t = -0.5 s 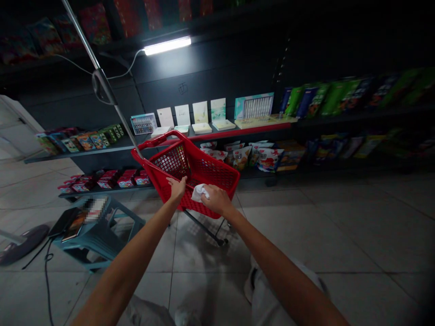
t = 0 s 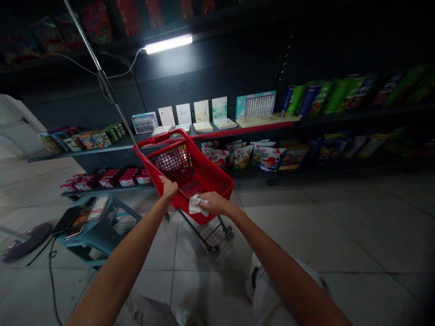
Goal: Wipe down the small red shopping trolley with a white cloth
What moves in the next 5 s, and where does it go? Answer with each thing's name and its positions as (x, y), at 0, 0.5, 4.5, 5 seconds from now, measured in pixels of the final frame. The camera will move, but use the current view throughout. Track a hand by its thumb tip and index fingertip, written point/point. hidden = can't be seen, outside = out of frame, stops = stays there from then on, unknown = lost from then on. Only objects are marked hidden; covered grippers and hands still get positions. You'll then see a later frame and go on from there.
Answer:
white cloth: (196, 205) (190, 209) (206, 228) (233, 195)
left hand: (176, 184)/(160, 174) (173, 180)/(159, 178) (184, 185)/(168, 183) (181, 185)/(165, 182)
right hand: (199, 204)/(199, 206) (194, 212)/(190, 207) (202, 219)/(205, 218) (232, 194)/(235, 191)

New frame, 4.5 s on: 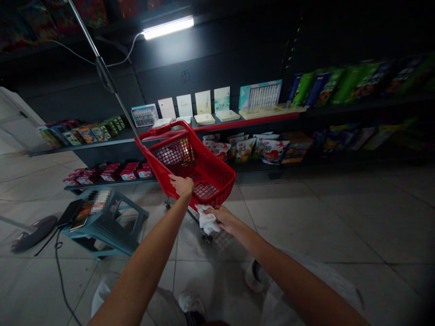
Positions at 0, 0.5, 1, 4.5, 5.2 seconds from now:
small red shopping trolley: (192, 172) (190, 173) (188, 172) (183, 174) (183, 177)
white cloth: (207, 220) (235, 188) (208, 215) (226, 178) (213, 171)
left hand: (185, 178)/(169, 176) (182, 178)/(166, 175) (179, 179)/(163, 176) (173, 182)/(157, 176) (174, 186)/(160, 177)
right hand: (204, 211)/(207, 210) (234, 187)/(237, 184) (207, 209)/(209, 208) (224, 180)/(223, 182) (220, 178)/(213, 169)

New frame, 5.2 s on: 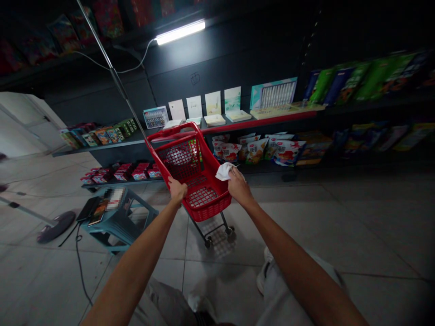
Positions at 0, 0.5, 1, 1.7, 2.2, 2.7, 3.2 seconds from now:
small red shopping trolley: (194, 177) (193, 182) (197, 184) (214, 189) (211, 193) (208, 191) (209, 190)
white cloth: (224, 172) (218, 174) (220, 172) (238, 164) (252, 152) (245, 168) (239, 191)
left hand: (185, 186)/(171, 177) (181, 189)/(171, 178) (183, 189)/(176, 178) (189, 190)/(187, 177) (186, 191)/(184, 178) (185, 182)/(182, 175) (185, 184)/(181, 174)
right hand: (232, 179)/(225, 170) (224, 181)/(217, 172) (223, 175)/(220, 170) (241, 170)/(236, 167) (252, 156)/(248, 154) (244, 172)/(240, 170) (237, 200)/(234, 191)

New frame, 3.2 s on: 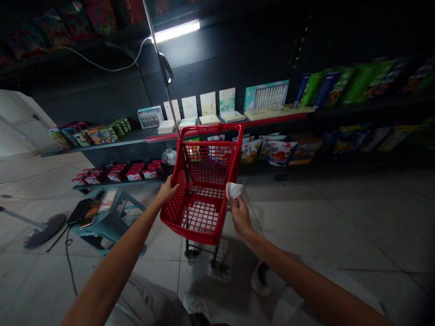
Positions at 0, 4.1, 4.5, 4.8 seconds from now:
small red shopping trolley: (203, 190) (196, 185) stops
white cloth: (233, 191) hidden (225, 208) (227, 182)
left hand: (179, 185)/(175, 175) (170, 185)/(166, 186) stops

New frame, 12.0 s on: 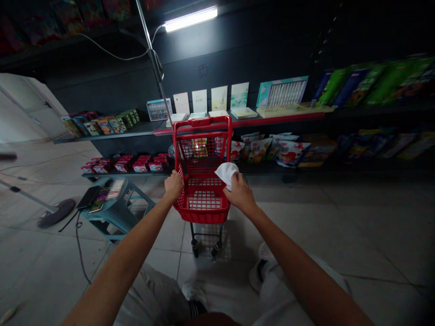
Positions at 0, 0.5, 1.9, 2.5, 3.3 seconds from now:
white cloth: (226, 173) (226, 173) (227, 173) (224, 173) (221, 182)
right hand: (225, 187)/(231, 174) (226, 187)/(231, 174) (226, 187)/(230, 175) (224, 186)/(228, 173) (226, 189)/(223, 184)

